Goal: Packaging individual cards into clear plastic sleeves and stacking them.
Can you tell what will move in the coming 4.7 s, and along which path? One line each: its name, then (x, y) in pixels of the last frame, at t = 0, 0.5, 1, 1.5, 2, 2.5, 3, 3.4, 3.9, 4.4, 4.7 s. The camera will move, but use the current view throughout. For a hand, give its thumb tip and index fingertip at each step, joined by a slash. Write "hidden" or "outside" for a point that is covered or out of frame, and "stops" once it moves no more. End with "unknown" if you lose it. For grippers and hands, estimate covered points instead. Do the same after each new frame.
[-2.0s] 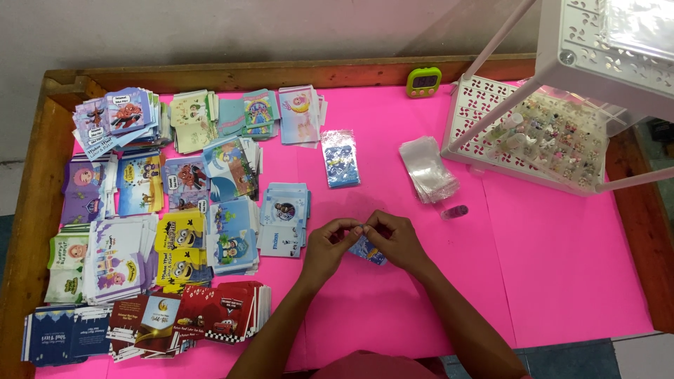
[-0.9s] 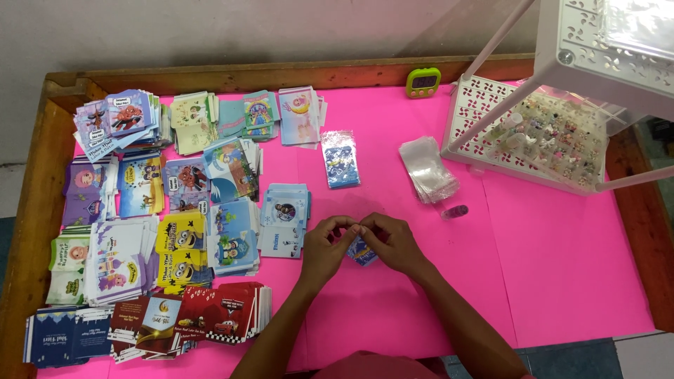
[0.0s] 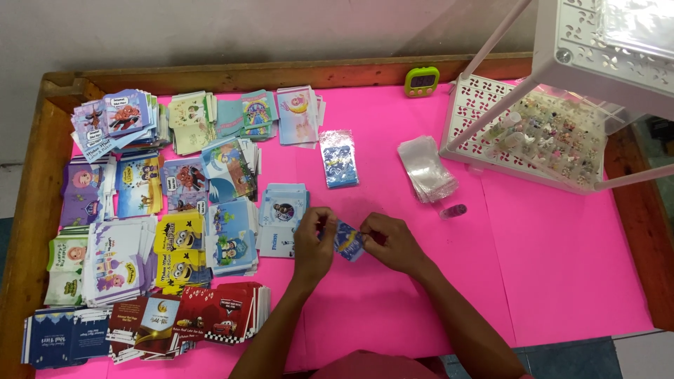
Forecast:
blue printed card envelope: (349, 241) (364, 234) (364, 231) (360, 229) (358, 228) (359, 228) (372, 213) (374, 214) (377, 211) (364, 221) (360, 224)
clear plastic sleeve: hidden hidden (421, 164) (381, 190) (326, 203) (331, 206) (334, 204) (324, 202) (327, 202) (325, 208) (322, 209)
left hand: (332, 215)/(336, 220) (350, 223)/(346, 206) (361, 237)/(360, 224) (354, 223)/(342, 200) (316, 208)/(313, 206) (326, 212)/(322, 200) (328, 209)/(323, 203) (329, 210)/(325, 207) (330, 212)/(326, 207) (337, 215)/(332, 206) (336, 215)/(335, 202)
right hand: (364, 235)/(365, 239) (400, 189)/(421, 169) (392, 191)/(420, 175) (355, 223)/(371, 188) (368, 224)/(360, 209) (352, 242)/(361, 213) (371, 216)/(373, 206) (377, 213)/(373, 205) (380, 212)/(384, 195) (367, 220)/(367, 201) (369, 218)/(368, 205)

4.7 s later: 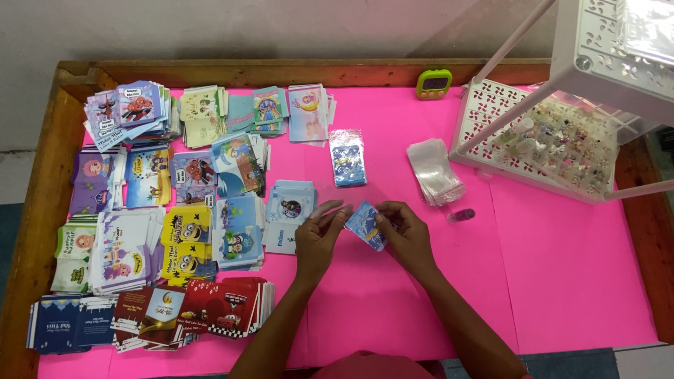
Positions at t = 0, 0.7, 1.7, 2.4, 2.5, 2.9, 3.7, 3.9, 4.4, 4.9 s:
blue printed card envelope: (368, 225) (355, 211) (355, 208) (353, 209) (351, 210) (345, 208) (345, 207) (354, 211) (362, 209) (363, 216)
clear plastic sleeve: (331, 208) (324, 196) (350, 206) (354, 209) (353, 210) (351, 209) (351, 208) (358, 212) (366, 210) (368, 216)
left hand: (344, 215)/(344, 202) (338, 213)/(328, 194) (349, 216)/(347, 220) (354, 221)/(350, 222) (356, 222)/(351, 223) (353, 220)/(347, 218) (354, 220)/(349, 223) (363, 226)/(356, 229) (341, 214)/(341, 207) (342, 215)/(341, 209)
right hand: (377, 219)/(376, 206) (373, 223)/(377, 209) (376, 221)/(385, 209) (377, 223)/(390, 205) (376, 224)/(390, 204) (374, 225)/(386, 205) (373, 225)/(384, 198) (369, 230)/(381, 202) (378, 220)/(394, 196) (378, 219)/(396, 193)

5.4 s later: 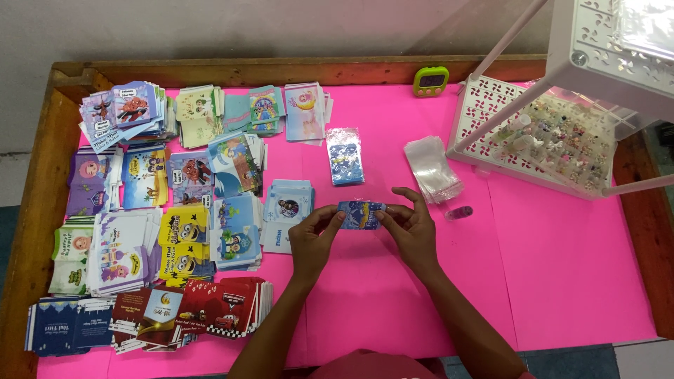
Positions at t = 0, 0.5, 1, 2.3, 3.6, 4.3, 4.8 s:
left hand: (343, 214)/(341, 208) (341, 213)/(336, 211) (348, 216)/(342, 211) (342, 213)/(342, 208) (347, 215)/(342, 210) (361, 222)/(354, 213) (357, 223)/(356, 217)
right hand: (378, 217)/(395, 190) (374, 219)/(393, 189) (380, 215)/(399, 189) (374, 220)/(392, 192) (378, 219)/(396, 190) (371, 217)/(373, 220) (375, 217)/(380, 218)

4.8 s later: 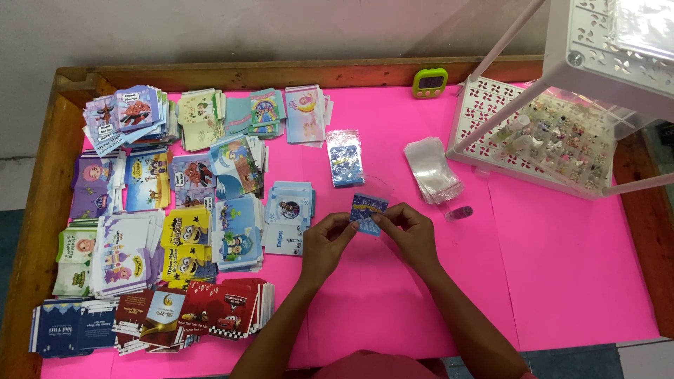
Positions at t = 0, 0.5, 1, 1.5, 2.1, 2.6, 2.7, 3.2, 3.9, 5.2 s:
blue printed card envelope: (368, 214) (355, 203) (362, 179) (343, 166) stops
clear plastic sleeve: (369, 207) (353, 196) (362, 174) (342, 160) stops
left hand: (359, 224)/(357, 218) (348, 219)/(347, 215) (344, 219)/(344, 209) (354, 228)/(356, 221) (354, 227)/(357, 222) (357, 192)/(330, 174) (360, 188)/(330, 170) (351, 189)/(328, 169) (346, 186)/(339, 169) (313, 219)/(293, 208)
right hand: (375, 217)/(381, 219) (366, 222)/(368, 217) (373, 197)/(376, 190) (354, 177)/(361, 176) (356, 180)/(362, 180) (365, 178)/(366, 165) (369, 179)/(367, 163) (364, 180)/(365, 162) (367, 181)/(358, 171) (386, 223)/(381, 204)

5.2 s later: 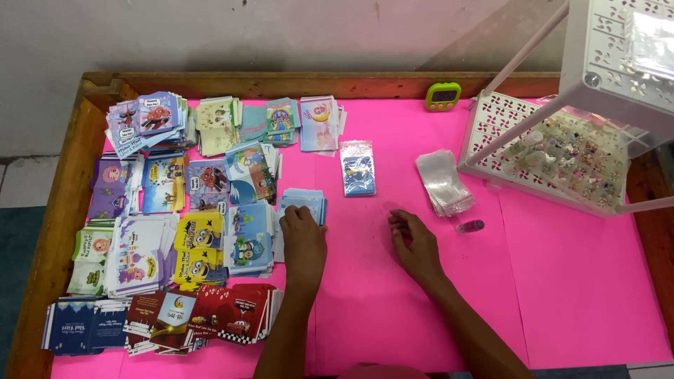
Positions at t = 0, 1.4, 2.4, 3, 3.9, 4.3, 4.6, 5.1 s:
unfolded Frozen card with white back: (298, 214) (376, 258) (374, 240) stops
small purple glue stick: (471, 226) (471, 226) (471, 226) (416, 258) (404, 250) (380, 225) (387, 225) (397, 229)
left hand: (325, 226)/(305, 214) (377, 231)/(374, 240) (399, 261)/(397, 234) (387, 267)/(393, 254) (383, 258)/(385, 246) (382, 258)/(384, 249) (381, 259)/(383, 249) (384, 254)/(377, 245)
right hand: (398, 232)/(393, 212) (406, 225)/(390, 228) (450, 228)/(499, 216) (412, 263)/(412, 248) (405, 256)/(404, 248) (382, 229)/(381, 224) (389, 230)/(387, 224) (399, 234)/(398, 228)

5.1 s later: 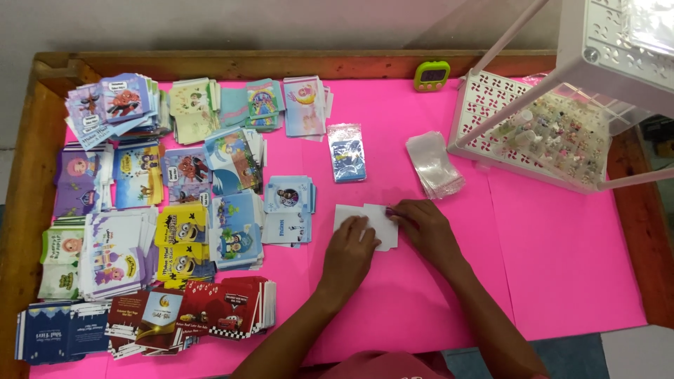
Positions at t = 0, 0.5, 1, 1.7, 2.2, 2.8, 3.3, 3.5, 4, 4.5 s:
small purple glue stick: (391, 213) (395, 218) (393, 220) (377, 206) (395, 227) (394, 248) (372, 208) (374, 207) (379, 209) (396, 221)
right hand: (394, 218)/(393, 211) (397, 225)/(398, 219) (397, 228)/(395, 220) (379, 210)/(376, 202) (397, 234)/(395, 227) (399, 254)/(392, 249) (376, 213)/(374, 209) (380, 214)/(377, 209) (381, 214)/(379, 209) (398, 227)/(395, 221)

